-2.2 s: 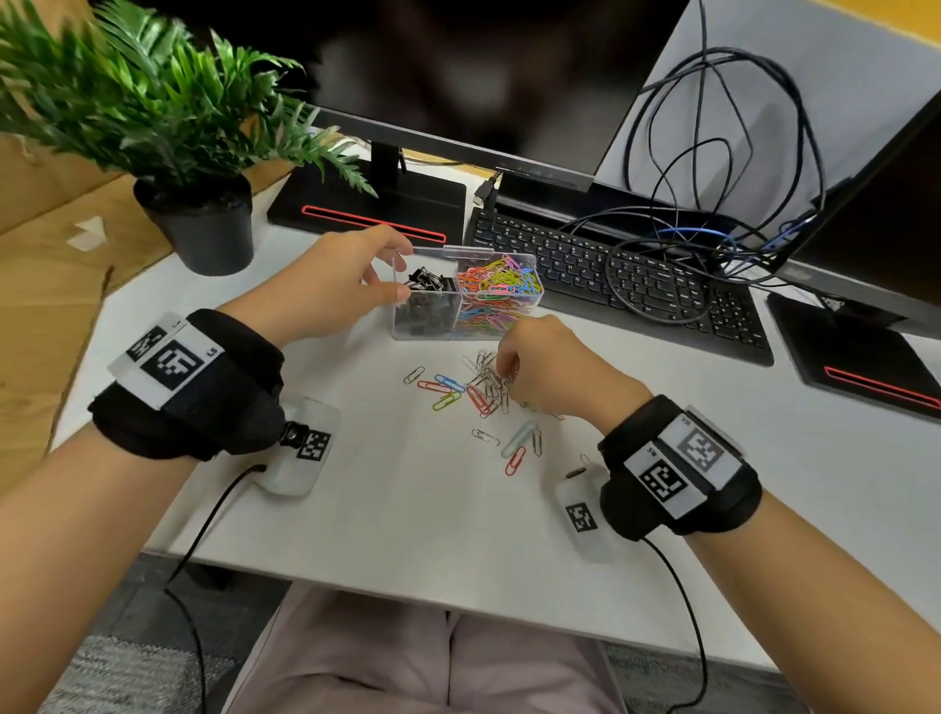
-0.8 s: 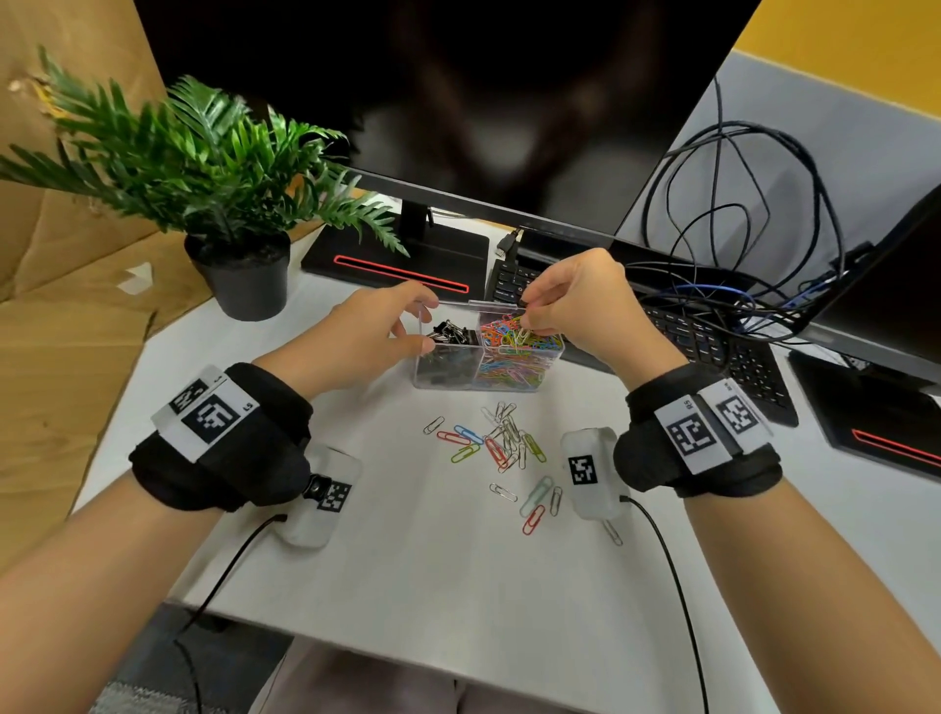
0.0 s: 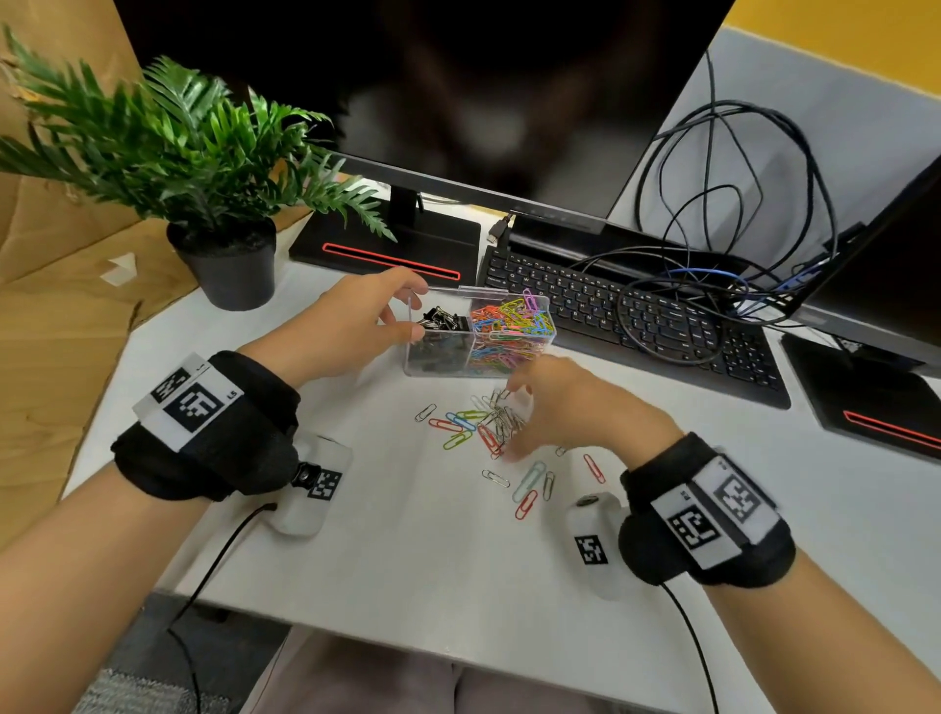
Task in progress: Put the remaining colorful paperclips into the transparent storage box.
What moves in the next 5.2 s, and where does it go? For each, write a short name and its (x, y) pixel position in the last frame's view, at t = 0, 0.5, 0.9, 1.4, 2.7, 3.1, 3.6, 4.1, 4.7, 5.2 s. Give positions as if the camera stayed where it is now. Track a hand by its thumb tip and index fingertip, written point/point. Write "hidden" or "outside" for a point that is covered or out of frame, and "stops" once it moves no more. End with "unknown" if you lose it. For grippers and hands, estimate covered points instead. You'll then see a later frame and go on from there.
bunch of green and silver paperclips: (504, 424) (494, 420) (491, 416) (535, 363) (529, 301) (518, 314) (521, 314) hidden hidden hidden
right hand: (502, 458)/(508, 395) (494, 434)/(494, 411) (515, 401)/(496, 400) (549, 353)/(542, 345) (537, 294)/(527, 277) (537, 299)/(520, 301) (545, 300)/(524, 297) (569, 380)/(561, 367) (541, 456)/(532, 409) (564, 462)/(554, 461)

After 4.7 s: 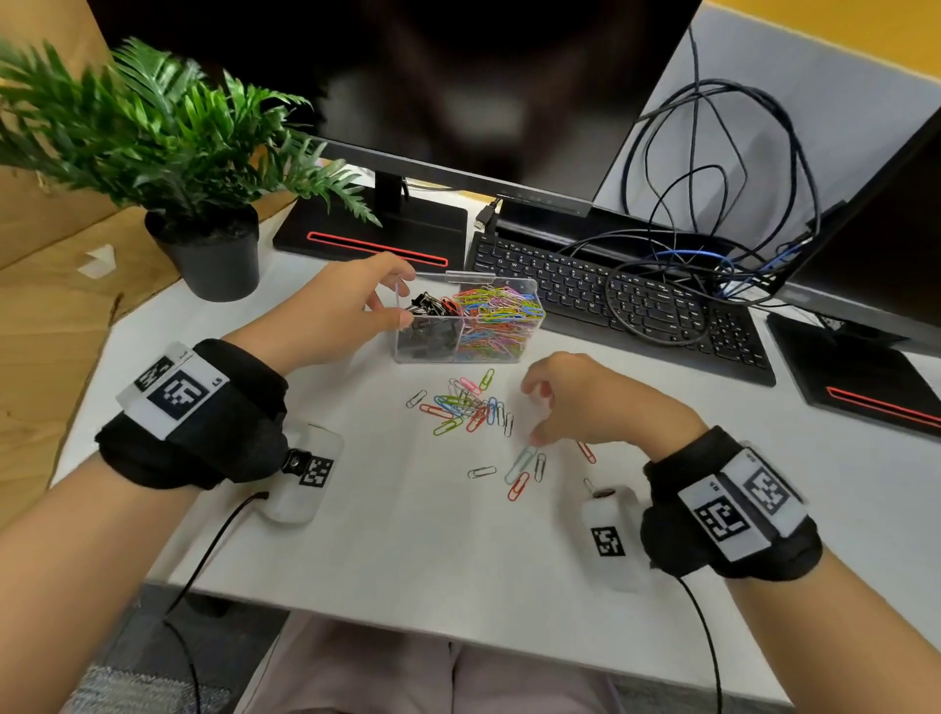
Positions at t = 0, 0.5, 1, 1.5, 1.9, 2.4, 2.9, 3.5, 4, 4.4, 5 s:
bunch of pink and yellow paperclips: hidden hidden (472, 395) (466, 398) (479, 398) (483, 405) (484, 403) (529, 349) (516, 280) (505, 293) (495, 298)
right hand: (532, 439)/(523, 393) (555, 444)/(545, 443) (573, 484)/(583, 474) (471, 492)/(448, 413) (480, 451)/(451, 374) (505, 402)/(482, 406) (505, 400)/(495, 400) (535, 345)/(526, 345) (526, 274)/(522, 270) (512, 280)/(512, 266) (503, 299)/(501, 271)

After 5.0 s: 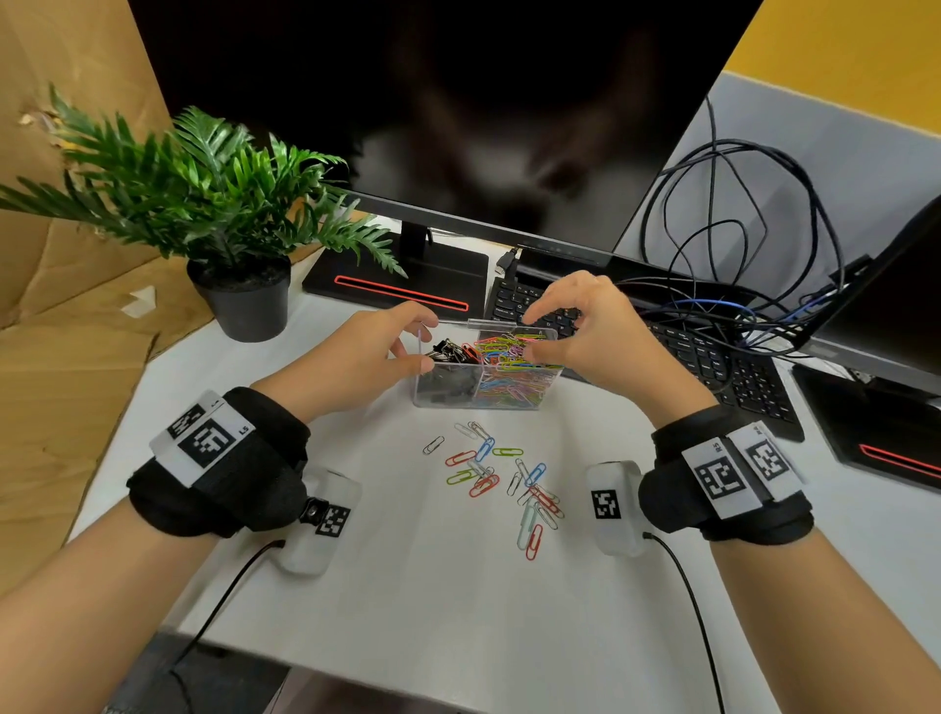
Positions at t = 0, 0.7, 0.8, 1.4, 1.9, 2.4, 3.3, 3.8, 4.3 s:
right hand: (523, 349)/(522, 321) (522, 357)/(542, 340) (523, 353)/(540, 339) (496, 346)/(477, 337) (501, 350)/(489, 347) (499, 350)/(482, 350) (524, 380)/(529, 299) (529, 380)/(535, 301) (529, 391)/(539, 304)

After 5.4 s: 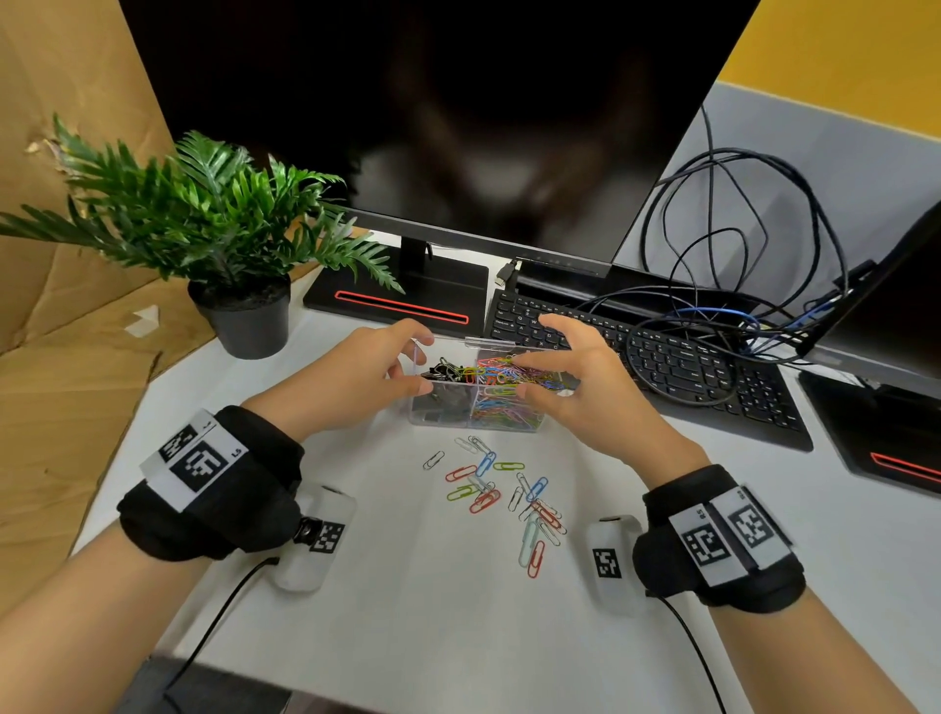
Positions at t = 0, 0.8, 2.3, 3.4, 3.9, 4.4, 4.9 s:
right hand: (518, 386)/(512, 355) (492, 391)/(476, 381) (512, 533)/(543, 495) (539, 521)/(538, 462) (491, 498)/(497, 452) (496, 458)/(482, 459) (508, 442)/(488, 439)

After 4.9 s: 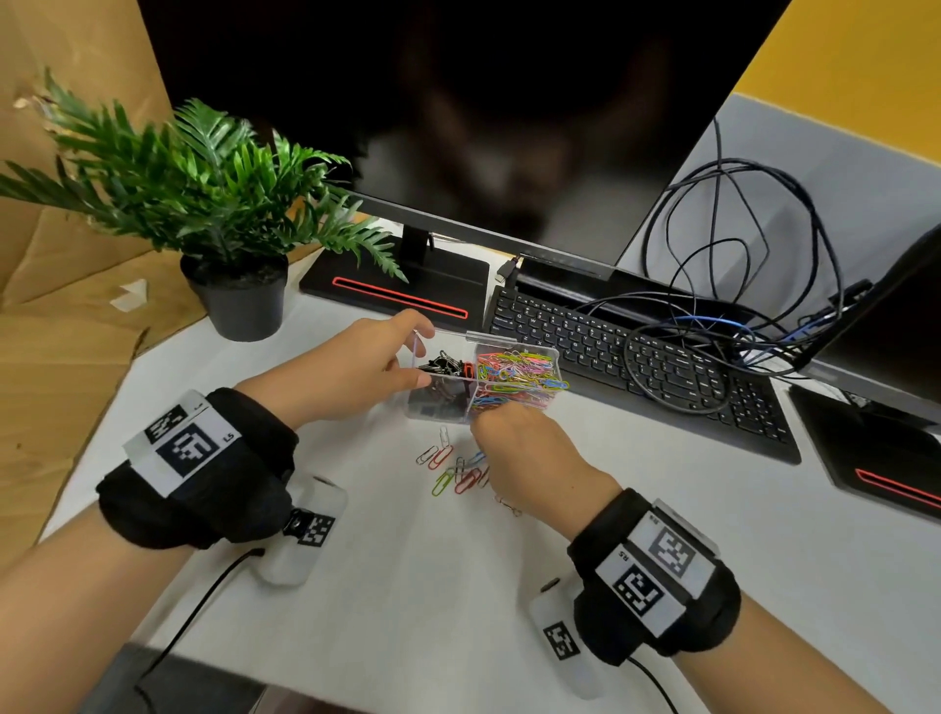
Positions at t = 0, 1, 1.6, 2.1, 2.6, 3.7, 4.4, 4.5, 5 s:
large pale blue paperclip: hidden (538, 368) (498, 458) stops
blue paperclip: hidden hidden (541, 479) (554, 495) hidden hidden hidden hidden hidden
bunch of red paperclips: hidden (514, 484) (514, 484) (514, 484) (510, 490) hidden (525, 338) (521, 347) (514, 360)
right hand: (505, 440)/(483, 436) (525, 338)/(516, 332) (566, 334)/(557, 326) (567, 501)/(548, 477) (511, 474)/(524, 469) (528, 454)/(517, 461) (536, 333)/(532, 329) (534, 337)/(528, 333) (533, 340)/(528, 328)

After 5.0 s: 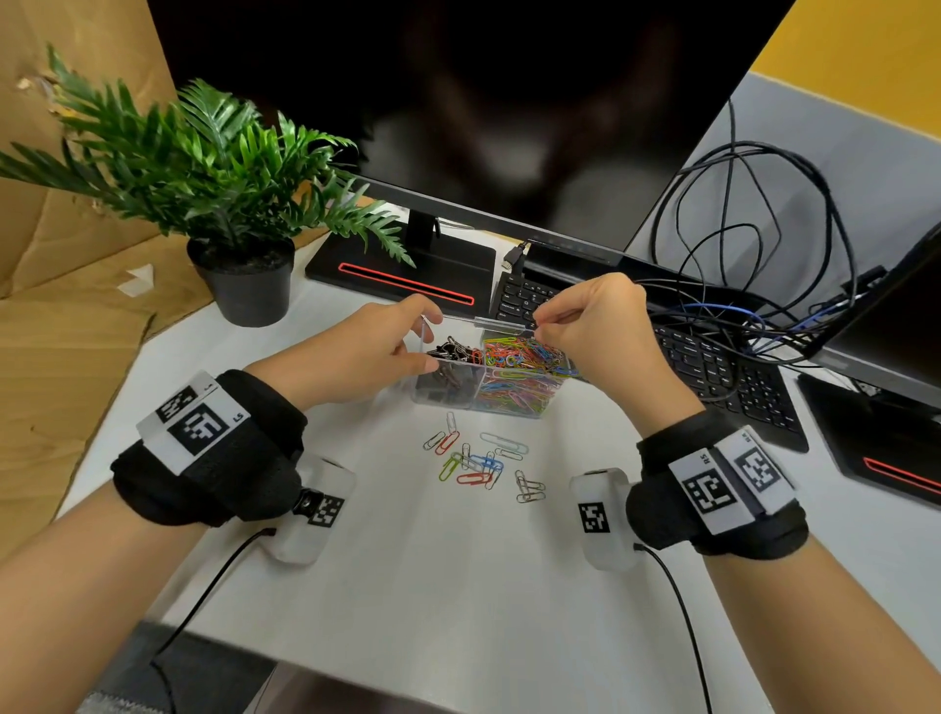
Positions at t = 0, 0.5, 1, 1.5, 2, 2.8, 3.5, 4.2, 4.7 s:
bunch of silver paperclips: (529, 487) (529, 487) (529, 478) (535, 472) (542, 334) hidden hidden hidden hidden
pair of silver paperclips: hidden hidden hidden (546, 492) (546, 492) (546, 492) (550, 440) (535, 328) hidden
right hand: (541, 326)/(536, 314) (552, 414)/(538, 411) (530, 482)/(525, 466) (543, 455)/(533, 461) (550, 326)/(538, 330) (552, 483)/(553, 468) (562, 430)/(548, 441) (543, 313)/(534, 312) (541, 478)/(519, 458)

